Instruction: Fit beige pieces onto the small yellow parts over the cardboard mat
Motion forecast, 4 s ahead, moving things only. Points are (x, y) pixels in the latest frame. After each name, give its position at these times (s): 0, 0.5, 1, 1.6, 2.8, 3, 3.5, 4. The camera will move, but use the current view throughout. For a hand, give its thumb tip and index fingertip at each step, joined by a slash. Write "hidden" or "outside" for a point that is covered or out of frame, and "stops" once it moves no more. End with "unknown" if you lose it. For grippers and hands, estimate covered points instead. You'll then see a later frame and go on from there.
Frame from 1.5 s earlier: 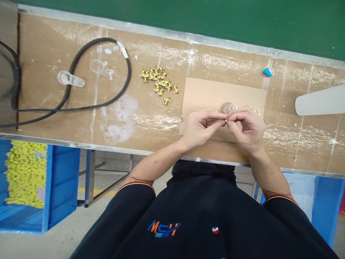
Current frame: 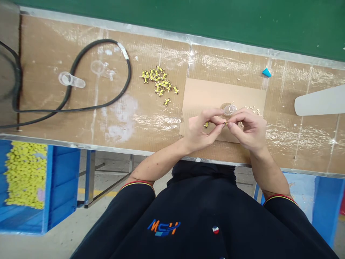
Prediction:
left hand: (223, 128)/(225, 113) (223, 126)/(227, 117) (224, 129)/(225, 114) (221, 123)/(228, 119) (209, 115)/(213, 112) (207, 114)/(211, 114) (202, 107)/(209, 109) (201, 103)/(207, 104)
right hand: (227, 124)/(228, 127) (227, 125)/(230, 130) (226, 126)/(229, 130) (226, 127)/(227, 124) (258, 107)/(252, 103) (252, 106)/(248, 104) (252, 107)/(251, 109) (250, 106)/(249, 108)

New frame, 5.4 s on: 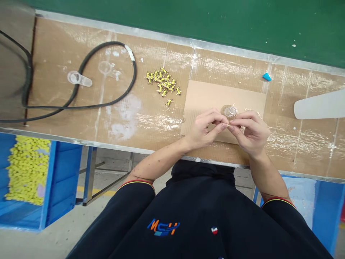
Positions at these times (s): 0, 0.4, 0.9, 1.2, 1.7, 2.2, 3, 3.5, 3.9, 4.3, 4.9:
small yellow and black part: hidden (215, 117) (203, 104) (207, 103) (215, 108) (217, 110) (223, 117) (226, 123) (226, 123) stops
tiny beige piece: (229, 125) (233, 123) (238, 113) (237, 114) (236, 114) (239, 117) (236, 122) hidden hidden hidden hidden
left hand: (228, 127)/(227, 126) (226, 124)/(227, 120) (207, 107)/(207, 98) (210, 107)/(209, 99) (219, 111)/(220, 106) (222, 113)/(220, 106) (228, 123)/(216, 122) (228, 128)/(226, 122) (228, 128)/(231, 123) (226, 128)/(231, 124) (225, 128)/(232, 124)
right hand: (226, 127)/(231, 125) (234, 123)/(236, 123) (239, 114)/(239, 115) (239, 114)/(238, 116) (238, 115)/(236, 117) (240, 119)/(241, 119) (235, 124)/(238, 127) (228, 126)/(231, 126) stops

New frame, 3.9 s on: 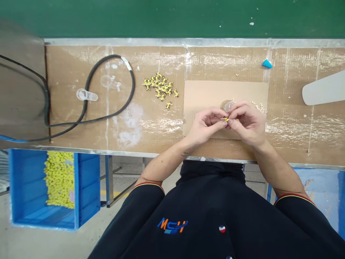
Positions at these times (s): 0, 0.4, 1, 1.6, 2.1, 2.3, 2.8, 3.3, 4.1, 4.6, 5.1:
left hand: (229, 124)/(230, 119) (227, 124)/(231, 119) (226, 124)/(233, 120) (226, 124)/(234, 120) (228, 125)/(233, 124) (228, 125)/(233, 124) (227, 126)/(230, 124) (222, 119)/(226, 118) (157, 84)/(155, 85) (210, 122)/(203, 121) (208, 124)/(208, 126)
right hand: (228, 122)/(230, 122) (228, 121)/(230, 122) (228, 123)/(231, 123) (229, 123)/(231, 125) (231, 123)/(233, 126) (231, 124)/(233, 127) (231, 125)/(233, 128) (231, 124)/(232, 121) (272, 99)/(277, 100) (265, 100)/(263, 102) (256, 103)/(253, 103)

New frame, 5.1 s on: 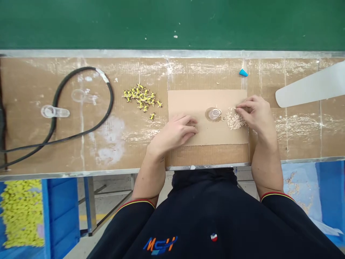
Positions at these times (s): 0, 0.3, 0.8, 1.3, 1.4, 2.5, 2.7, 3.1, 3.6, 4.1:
left hand: (195, 132)/(195, 134) (194, 130)/(193, 133) (193, 125)/(195, 126) (187, 122)/(197, 118) stops
right hand: (237, 108)/(236, 108) (237, 108)/(237, 111) (236, 108)/(235, 109) (244, 103)/(243, 104) (237, 107)/(238, 107) (236, 107)/(233, 106) (235, 107)/(234, 109) (238, 106)/(237, 108) (236, 106)/(231, 106) (245, 109)/(230, 111)

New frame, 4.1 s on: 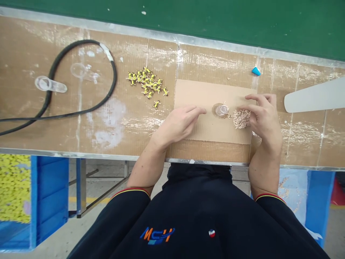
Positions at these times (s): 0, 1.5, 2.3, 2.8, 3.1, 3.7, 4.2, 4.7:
small yellow and black part: hidden hidden hidden hidden hidden (206, 125) (202, 119) (197, 113)
tiny beige piece: hidden hidden hidden hidden hidden (230, 121) (220, 124) (232, 109)
left hand: (193, 117)/(204, 113) (192, 117)/(201, 113) (191, 118)/(200, 113) (191, 118)/(200, 113) (190, 118)/(201, 113) (221, 129)/(221, 123) (220, 127)/(218, 128) (201, 114)/(198, 111)
right hand: (252, 110)/(237, 109) (243, 121)/(230, 127) (244, 117)/(241, 119) (241, 117)/(240, 120) (248, 114)/(247, 117) (227, 122)/(230, 121) (219, 125)/(220, 124) (232, 110)/(232, 111)

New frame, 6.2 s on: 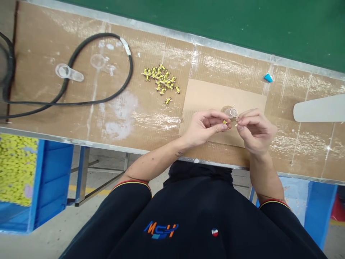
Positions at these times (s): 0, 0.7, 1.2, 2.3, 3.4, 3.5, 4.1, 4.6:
small yellow and black part: (225, 123) (221, 125) (217, 120) (227, 127) (227, 125) (227, 125) (228, 130) (228, 130)
left hand: (229, 128)/(228, 123) (227, 124)/(221, 111) (227, 125)/(227, 117) (229, 130)/(230, 125) (222, 126)/(227, 127) (225, 127)/(227, 126) (225, 133)/(229, 131) (225, 132)/(232, 130)
right hand: (235, 125)/(237, 127) (232, 127)/(236, 127) (234, 127)/(237, 128) (228, 127)/(230, 128) (225, 127)/(226, 127) (226, 128)/(228, 125) (227, 134)/(230, 131) (227, 130)/(229, 133)

